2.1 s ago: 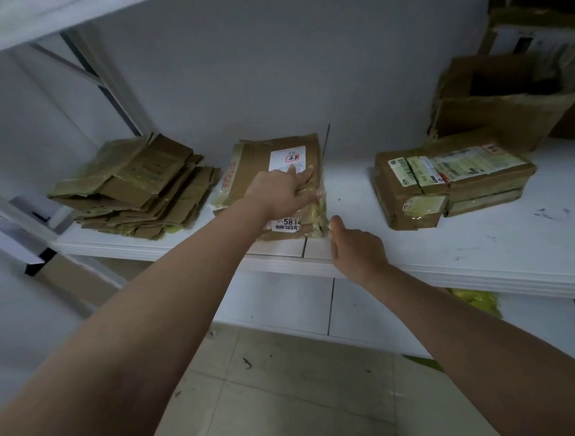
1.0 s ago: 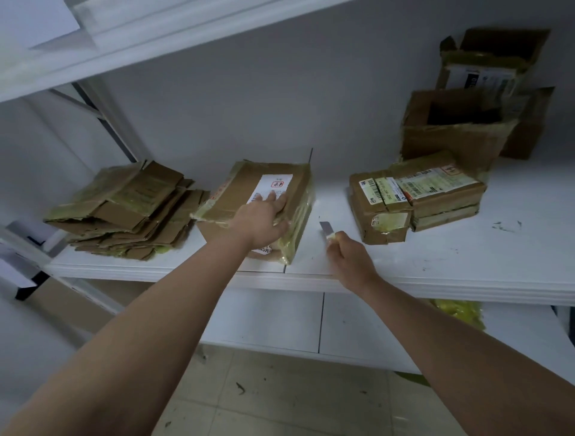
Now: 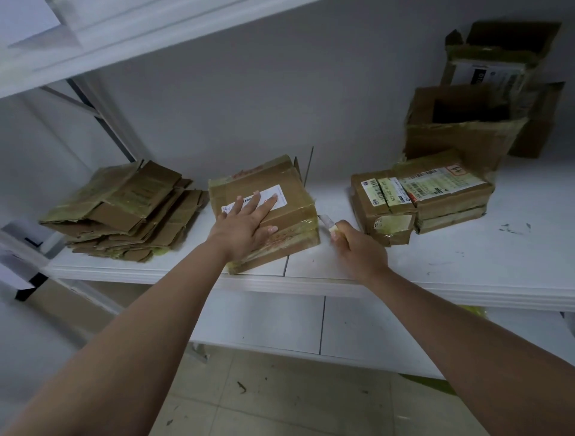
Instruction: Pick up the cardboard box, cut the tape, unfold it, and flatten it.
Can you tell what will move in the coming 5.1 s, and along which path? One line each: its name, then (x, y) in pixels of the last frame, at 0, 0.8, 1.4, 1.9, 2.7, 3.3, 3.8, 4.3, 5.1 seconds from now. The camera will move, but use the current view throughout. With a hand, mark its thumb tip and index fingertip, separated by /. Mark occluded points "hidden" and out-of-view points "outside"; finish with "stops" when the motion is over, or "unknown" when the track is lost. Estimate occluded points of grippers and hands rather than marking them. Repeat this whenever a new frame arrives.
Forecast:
yellow utility knife: (331, 227) (328, 243) (330, 237) (295, 256) (297, 283) (299, 232) (320, 196) (306, 202) (306, 217)
left hand: (275, 224)/(273, 194) (273, 222)/(272, 194) (256, 233)/(250, 202) (253, 225)/(251, 202) (254, 254)/(241, 204) (241, 259)/(237, 222) (226, 225)/(216, 209) (247, 224)/(227, 210) (249, 251)/(227, 200)
right hand: (335, 231)/(337, 238) (336, 243)/(334, 244) (336, 237)/(335, 242) (293, 255)/(281, 237) (291, 275)/(278, 264) (314, 244)/(301, 210) (291, 204)/(303, 178) (288, 199)/(299, 183) (290, 226)/(306, 173)

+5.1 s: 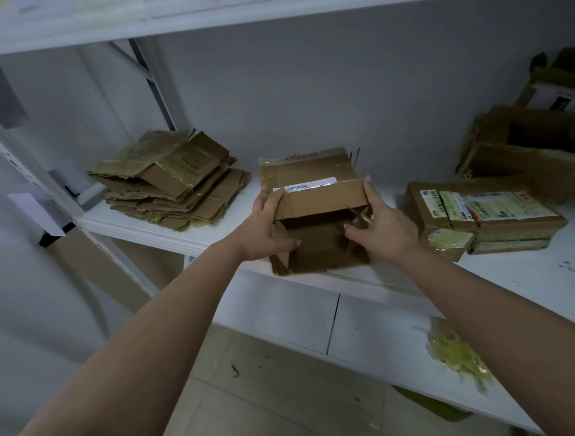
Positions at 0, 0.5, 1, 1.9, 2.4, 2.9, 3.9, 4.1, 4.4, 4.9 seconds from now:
cardboard box with white label and red stamp: (314, 209) (314, 209) (327, 208) (321, 228) (319, 226) (320, 236) (319, 240) (318, 240) (318, 239) (323, 229)
yellow utility knife: (363, 217) (388, 220) (435, 169) (387, 199) (374, 186) (345, 236) (337, 237) (335, 235) (335, 237) (355, 221)
left hand: (299, 240)/(283, 185) (256, 233)/(254, 178) (263, 190)/(257, 174) (305, 247)/(285, 215) (304, 202)/(275, 178) (316, 240)/(292, 208) (322, 239)/(306, 210) (322, 239)/(307, 211) (321, 239)/(306, 212) (302, 215)/(279, 196)
right hand: (345, 223)/(372, 172) (384, 226)/(368, 201) (420, 166)/(407, 168) (374, 202)/(363, 204) (371, 191)/(372, 184) (332, 230)/(334, 207) (334, 228)/(336, 207) (332, 230)/(335, 205) (332, 234)/(335, 205) (356, 222)/(352, 208)

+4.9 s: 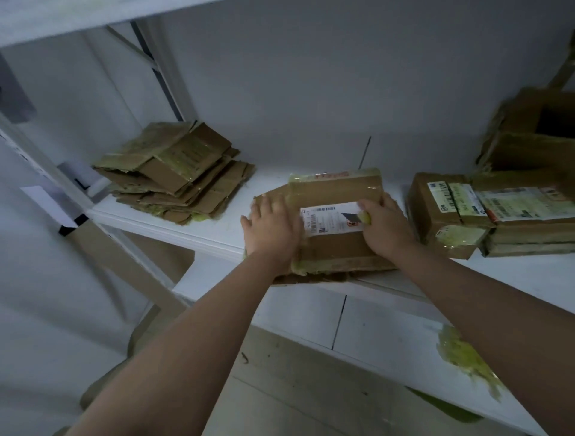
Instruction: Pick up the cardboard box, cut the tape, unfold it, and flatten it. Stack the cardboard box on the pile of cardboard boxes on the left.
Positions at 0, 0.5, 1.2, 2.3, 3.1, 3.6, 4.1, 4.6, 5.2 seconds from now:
cardboard box with white label and red stamp: (323, 227) (317, 223) (195, 133) (175, 177) (173, 172) (157, 151) (145, 147) (166, 144) (166, 144)
yellow utility knife: (359, 218) (359, 224) (236, 144) (205, 182) (215, 168) (236, 168) (302, 164) (477, 145) (571, 175)
plain brown taped cardboard box: (533, 135) (533, 135) (533, 135) (533, 135) (533, 135) (533, 135) (533, 135) (533, 135) (556, 143)
left hand: (301, 211)/(278, 190) (294, 231)/(251, 211) (160, 138)/(134, 117) (165, 182)/(170, 159) (171, 184)/(171, 159) (162, 156)/(166, 141) (220, 146)/(227, 129) (395, 171)/(402, 144) (509, 152)/(517, 123)
right hand: (360, 219)/(356, 204) (379, 230)/(378, 206) (249, 152)/(253, 129) (202, 183)/(204, 164) (210, 167)/(212, 166) (227, 172)/(242, 174) (291, 156)/(292, 178) (476, 151)/(472, 162) (569, 171)/(556, 176)

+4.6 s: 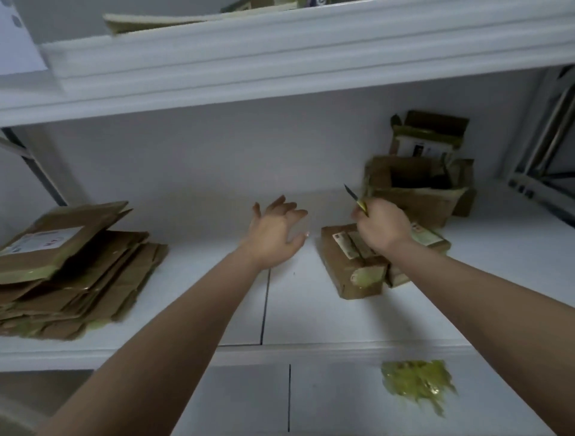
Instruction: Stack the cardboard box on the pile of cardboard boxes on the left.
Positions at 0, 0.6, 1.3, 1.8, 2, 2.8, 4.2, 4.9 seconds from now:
yellow utility knife: (358, 201) (422, 213) (327, 202) (306, 224) (306, 227) (288, 253) (262, 267) (261, 325)
plain brown taped cardboard box: (415, 187) (424, 182) (284, 177) (232, 271) (233, 277) (223, 270) (222, 267) (222, 275)
left hand: (305, 231)/(305, 207) (381, 202)/(379, 180) (227, 171)/(216, 171) (212, 235)/(181, 216) (263, 237)/(238, 217) (246, 263)/(240, 236) (239, 252)/(242, 239) (252, 264)/(243, 242)
right hand: (359, 206)/(359, 214) (419, 211)/(413, 215) (326, 200)/(324, 212) (300, 220)/(304, 237) (299, 224)/(300, 238) (293, 252)/(292, 260) (265, 272)/(260, 277) (255, 314)/(254, 331)

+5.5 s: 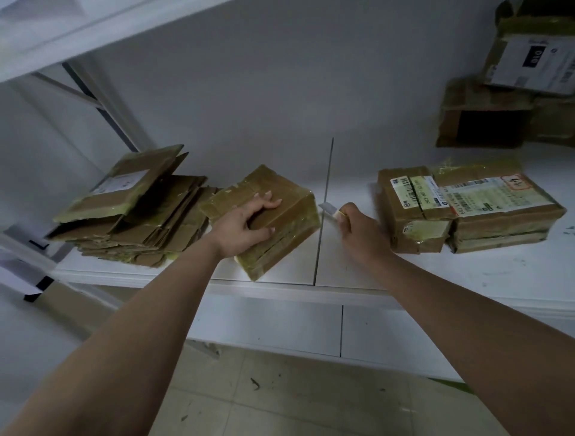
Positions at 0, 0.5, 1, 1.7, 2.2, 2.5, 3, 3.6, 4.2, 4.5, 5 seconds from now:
yellow utility knife: (334, 213) (328, 214) (339, 215) (316, 245) (311, 244) (309, 246) (319, 246) (317, 252) (314, 249) (310, 253) (330, 238)
plain brown taped cardboard box: (265, 220) (267, 219) (267, 215) (268, 208) (267, 207) (266, 208) (269, 208) (287, 207) (285, 207) (284, 207) (287, 212)
left hand: (275, 231)/(281, 203) (278, 229)/(282, 201) (286, 218)/(284, 193) (286, 196)/(279, 180) (287, 196)/(281, 180) (295, 196)/(282, 179) (296, 215)/(287, 182) (278, 226)/(284, 199) (278, 227)/(284, 199) (277, 226)/(282, 198) (287, 243)/(286, 195)
right hand: (340, 212)/(343, 220) (337, 219)/(337, 220) (346, 221)/(348, 220) (317, 248)/(326, 250) (312, 248)/(321, 249) (314, 250)/(317, 244) (320, 250)/(324, 243) (325, 252)/(309, 233) (314, 247)/(304, 236) (309, 251)/(302, 242) (323, 235)/(325, 231)

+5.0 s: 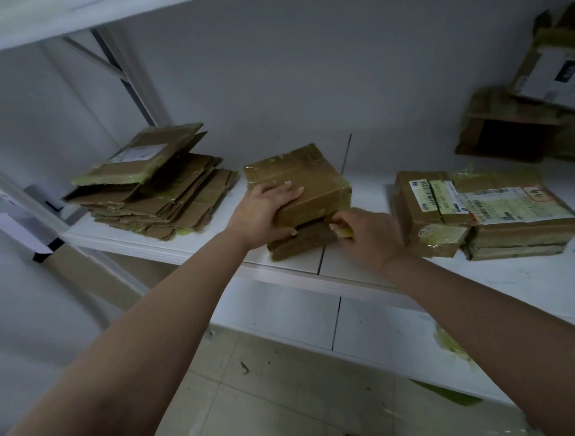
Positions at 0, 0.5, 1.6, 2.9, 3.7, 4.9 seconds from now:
yellow utility knife: (340, 230) (327, 210) (338, 187) (334, 217) (320, 199) (314, 228)
plain brown taped cardboard box: (300, 200) (298, 198) (298, 198) (271, 223) (279, 224) (301, 233)
left hand: (296, 230)/(300, 184) (290, 226)/(299, 184) (298, 200)/(276, 192) (240, 253)/(238, 225) (275, 215)/(254, 196) (305, 235)/(279, 206)
right hand: (333, 227)/(336, 222) (328, 224)/(335, 191) (323, 185)/(331, 176) (315, 233)/(315, 213) (314, 197)/(316, 210) (309, 226)/(309, 199)

